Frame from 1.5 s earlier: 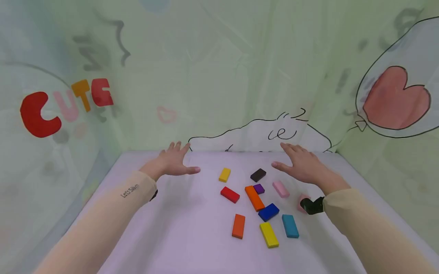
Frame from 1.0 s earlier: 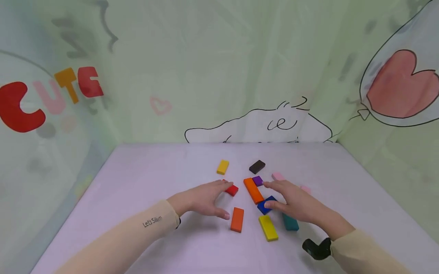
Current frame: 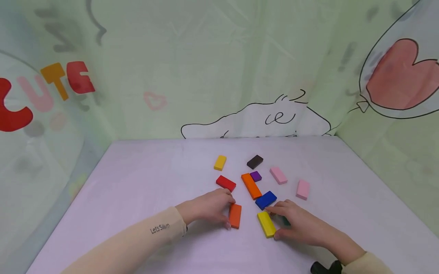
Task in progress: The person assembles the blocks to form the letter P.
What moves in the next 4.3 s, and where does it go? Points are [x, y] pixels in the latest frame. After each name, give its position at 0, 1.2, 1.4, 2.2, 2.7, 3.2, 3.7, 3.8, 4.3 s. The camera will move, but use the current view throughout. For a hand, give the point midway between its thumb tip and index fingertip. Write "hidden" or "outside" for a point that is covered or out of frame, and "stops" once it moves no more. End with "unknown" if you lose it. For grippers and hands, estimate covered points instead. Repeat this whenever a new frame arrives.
long yellow block: [266, 224] [240, 231] [238, 231] [237, 231] [237, 232] [237, 231] [236, 231] [236, 231] [219, 232]
short orange block: [235, 215] [236, 207] [235, 207] [236, 208] [236, 208] [237, 208] [236, 208] [236, 208] [220, 208]
left hand: [243, 216] [241, 209] [242, 210] [242, 210] [246, 219] [246, 219] [246, 219] [246, 219] [229, 218]
right hand: [278, 226] [252, 234] [251, 233] [251, 231] [250, 218] [250, 218] [250, 216] [250, 216] [232, 217]

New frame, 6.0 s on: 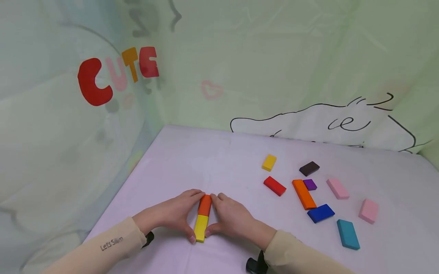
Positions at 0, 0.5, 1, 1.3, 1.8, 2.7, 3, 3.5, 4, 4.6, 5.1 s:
long orange block: [304, 194] [304, 194] [304, 194] [304, 194] [304, 194] [290, 177] [283, 161] [278, 145] [267, 142] [248, 143] [229, 152]
right hand: [217, 215] [217, 215] [230, 211] [280, 195] [314, 192] [304, 181] [300, 165] [298, 153] [287, 149] [266, 150] [245, 158]

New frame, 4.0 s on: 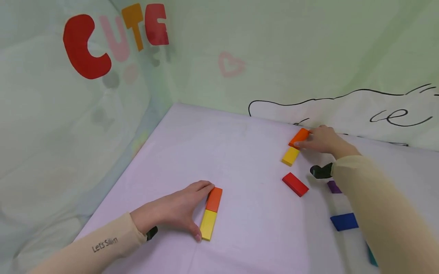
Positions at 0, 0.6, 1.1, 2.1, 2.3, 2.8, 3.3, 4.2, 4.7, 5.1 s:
long orange block: [299, 139] [275, 138] [249, 149] [222, 176] stops
right hand: [314, 143] [288, 142] [263, 149] [235, 172] [235, 172] [235, 173] [236, 176] stops

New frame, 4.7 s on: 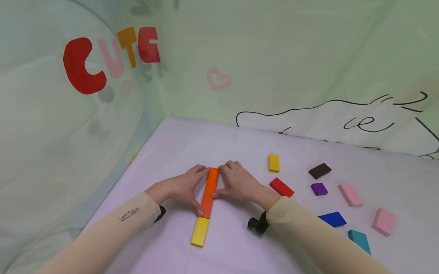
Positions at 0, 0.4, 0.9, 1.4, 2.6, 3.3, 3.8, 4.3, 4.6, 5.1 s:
short yellow block: [274, 163] [274, 163] [274, 163] [274, 163] [274, 163] [270, 163] [244, 161] [221, 159] [216, 158] [215, 159]
right hand: [225, 183] [225, 183] [226, 183] [228, 181] [286, 163] [283, 162] [258, 162] [234, 159] [230, 159] [229, 160]

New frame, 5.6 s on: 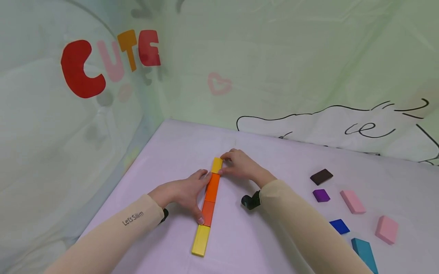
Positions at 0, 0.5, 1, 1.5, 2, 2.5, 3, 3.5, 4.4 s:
right hand: [230, 165] [230, 166] [230, 166] [230, 167] [230, 167] [230, 167] [239, 165] [287, 180] [294, 193]

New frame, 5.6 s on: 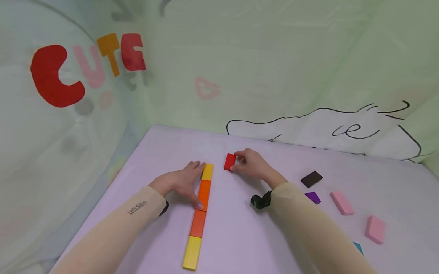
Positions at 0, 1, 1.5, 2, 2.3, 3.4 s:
red block: [230, 161] [213, 156] stops
right hand: [243, 162] [226, 154] [222, 155] stops

